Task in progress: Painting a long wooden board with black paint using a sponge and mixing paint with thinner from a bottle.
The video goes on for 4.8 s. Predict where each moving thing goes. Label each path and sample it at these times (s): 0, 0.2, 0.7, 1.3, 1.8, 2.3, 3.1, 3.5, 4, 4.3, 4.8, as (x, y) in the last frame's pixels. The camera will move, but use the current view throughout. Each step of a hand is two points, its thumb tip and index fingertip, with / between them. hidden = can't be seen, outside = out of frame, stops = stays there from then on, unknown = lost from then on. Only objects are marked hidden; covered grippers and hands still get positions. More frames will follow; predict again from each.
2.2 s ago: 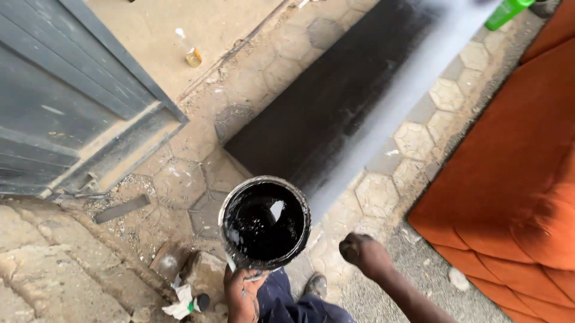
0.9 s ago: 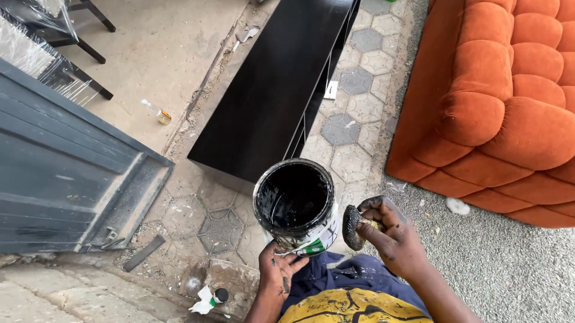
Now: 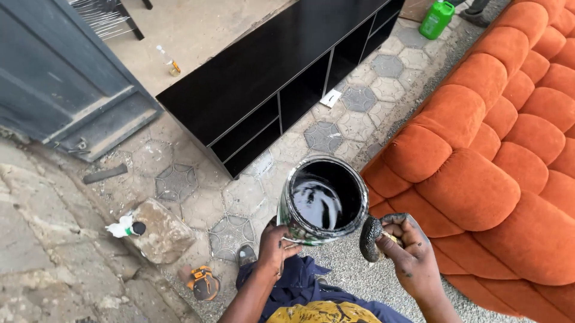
open can of black paint: (322, 199) (318, 212) (305, 221) (308, 238) (319, 239) (328, 239) (326, 248) (278, 242) (199, 212) (164, 205) (123, 198)
paint-soaked yellow sponge: (372, 239) (390, 251) (375, 262) (381, 269) (399, 275) (395, 284) (384, 284) (355, 264) (257, 221) (207, 212) (189, 187)
left hand: (289, 230)/(289, 228) (288, 243)/(285, 242) (279, 256)/(276, 261) (279, 269)/(281, 257) (285, 270)/(279, 250) (299, 277)/(283, 256) (296, 278)/(292, 260) (263, 276)/(254, 263) (196, 243)/(190, 234) (170, 237)/(166, 228) (151, 225)/(150, 218)
right hand: (378, 237)/(382, 225) (396, 248)/(399, 236) (380, 259)/(382, 246) (387, 266)/(388, 255) (405, 272)/(407, 262) (401, 282)/(403, 268) (391, 280)/(387, 265) (361, 260)/(359, 246) (262, 216)/(266, 205) (210, 208)/(213, 199) (189, 179)/(187, 179)

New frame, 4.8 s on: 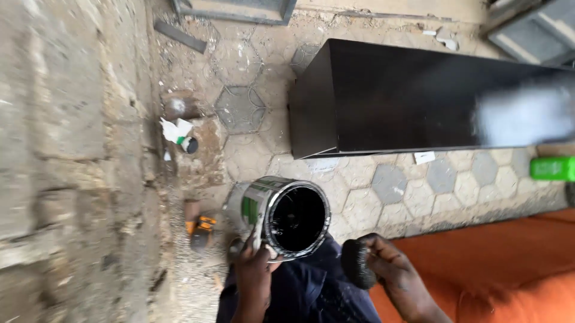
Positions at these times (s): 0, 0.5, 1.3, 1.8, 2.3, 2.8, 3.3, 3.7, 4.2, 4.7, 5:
open can of black paint: (284, 215) (266, 169) (254, 152) (257, 153) (256, 156) (257, 156) (257, 149) (250, 146) stops
paint-soaked yellow sponge: (358, 263) (288, 181) (266, 161) (268, 161) (270, 166) (276, 164) (279, 166) (293, 145) (339, 80) (343, 88) (333, 86)
left hand: (271, 248)/(264, 223) (263, 196)/(256, 195) (262, 178)/(261, 183) (261, 174)/(256, 175) (264, 177)/(256, 174) (265, 177)/(257, 177) (263, 167)/(256, 166) (285, 157)/(283, 157) (298, 146)/(300, 138) (293, 139)/(298, 131) (292, 137)/(297, 129)
right hand: (366, 254)/(359, 247) (290, 178)/(288, 175) (269, 162)/(267, 157) (268, 157)/(267, 158) (269, 163)/(270, 165) (273, 163)/(273, 165) (280, 165)/(282, 160) (293, 144)/(291, 141) (342, 70)/(341, 69) (338, 78)/(339, 81) (330, 84)/(332, 84)

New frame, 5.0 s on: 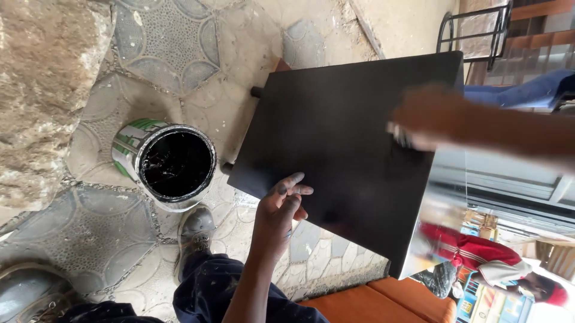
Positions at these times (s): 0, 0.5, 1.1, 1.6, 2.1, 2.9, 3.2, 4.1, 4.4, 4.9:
paint-soaked yellow sponge: (402, 136) (416, 120) (416, 119) (417, 118) (397, 107) (371, 164) (421, 23) (404, 33) (413, 102) (431, 251)
left hand: (295, 196)/(301, 175) (294, 197)/(302, 179) (290, 193)/(303, 184) (297, 192)/(309, 189) (294, 194)/(303, 174) (298, 196)/(308, 177) (298, 185)/(305, 190) (280, 191)/(289, 175) (268, 197)/(281, 192) (328, 265)/(335, 245)
right hand: (404, 131)/(399, 131) (399, 115)/(411, 110) (404, 142)/(407, 146) (401, 122)/(405, 117) (410, 119)/(416, 114) (390, 175)/(389, 166) (413, 10)/(421, 20) (384, 73)/(387, 73) (350, 194)/(359, 199) (419, 259)/(412, 240)

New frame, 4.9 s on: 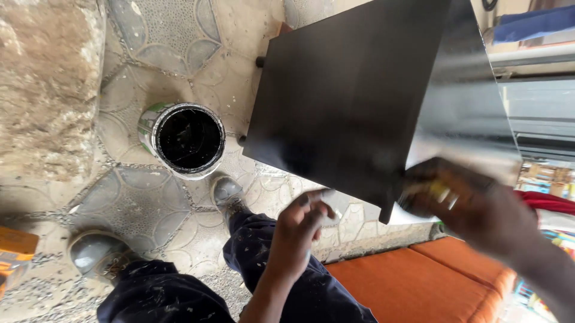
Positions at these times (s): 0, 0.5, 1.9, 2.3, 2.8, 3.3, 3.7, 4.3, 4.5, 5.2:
open can of black paint: (183, 138) (183, 138) (183, 138) (183, 138) (189, 126) (174, 88) stops
paint-soaked yellow sponge: (424, 190) outside (369, 311) (304, 281) (261, 275) (250, 264) (226, 238) (73, 102) outside outside
white cloth pad with green tie and blackened tip: hidden outside outside outside outside outside outside outside outside (90, 148)
left hand: (322, 209)/(333, 193) (374, 225)/(380, 207) (286, 260)/(290, 253) (215, 199)/(199, 199) (198, 161)/(190, 153) (179, 130)/(170, 131) outside outside outside (37, 139)/(57, 130)
right hand: (411, 198)/(406, 182) (430, 1)/outside (381, 319)/(373, 289) (319, 279)/(315, 258) (271, 269)/(270, 253) (258, 255)/(252, 245) (240, 229)/(233, 217) (78, 104)/(79, 99) outside (106, 192)/(101, 132)

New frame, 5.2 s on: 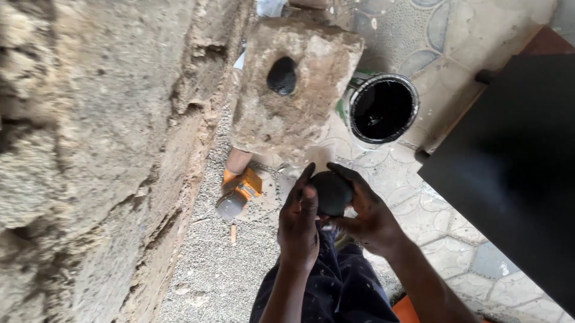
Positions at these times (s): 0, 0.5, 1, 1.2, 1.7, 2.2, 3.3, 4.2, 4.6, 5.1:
open can of black paint: (379, 108) (379, 108) (379, 108) (379, 108) (379, 108) (379, 108) (571, 214) hidden hidden hidden
white cloth pad with green tie and blackened tip: (325, 187) (388, 211) (380, 204) (335, 182) (250, 102) (260, 107) (260, 107) hidden hidden hidden
left hand: (312, 192)/(310, 167) (392, 239)/(378, 204) (384, 229)/(381, 209) (342, 213)/(336, 194) (274, 127)/(258, 108) (298, 146)/(272, 126) (491, 280)/(465, 232) unknown
right hand: (326, 221)/(331, 170) (413, 241)/(394, 199) (388, 229)/(386, 202) (361, 218)/(367, 168) (343, 163)/(351, 141) (355, 162)/(362, 144) outside unknown

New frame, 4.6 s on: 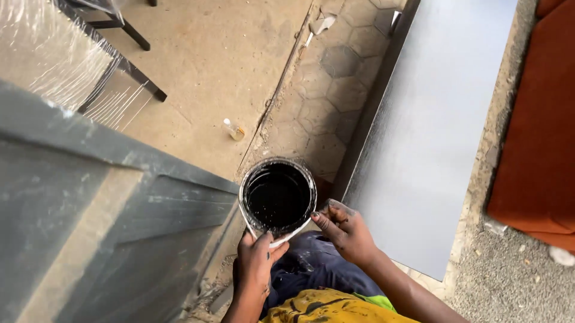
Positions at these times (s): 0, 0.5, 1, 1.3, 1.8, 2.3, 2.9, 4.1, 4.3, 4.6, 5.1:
open can of black paint: (278, 198) (263, 103) (258, 67) (255, 83) (250, 90) stops
clear plastic thinner bottle with orange label: (234, 130) (234, 130) (234, 130) (234, 130) (234, 130) (237, 127) (265, 81) (267, 96) (268, 97) (270, 101) (270, 102)
left hand: (270, 233)/(272, 230) (252, 124)/(253, 124) (257, 76)/(251, 80) (258, 86)/(255, 92) (248, 97)/(245, 101) (232, 117)/(225, 117) (241, 41)/(239, 45) (246, 64)/(250, 65) (247, 67)/(249, 68) (246, 77)/(246, 76) (242, 79)/(244, 81)
right hand: (316, 215)/(329, 231) (295, 98)/(303, 112) (292, 60)/(294, 65) (280, 84)/(283, 88) (268, 108)/(269, 111) (249, 95)/(249, 94) (260, 67)/(255, 71) (254, 93)/(269, 87) (253, 94)/(268, 87) (255, 98)/(263, 87) (256, 100)/(262, 87)

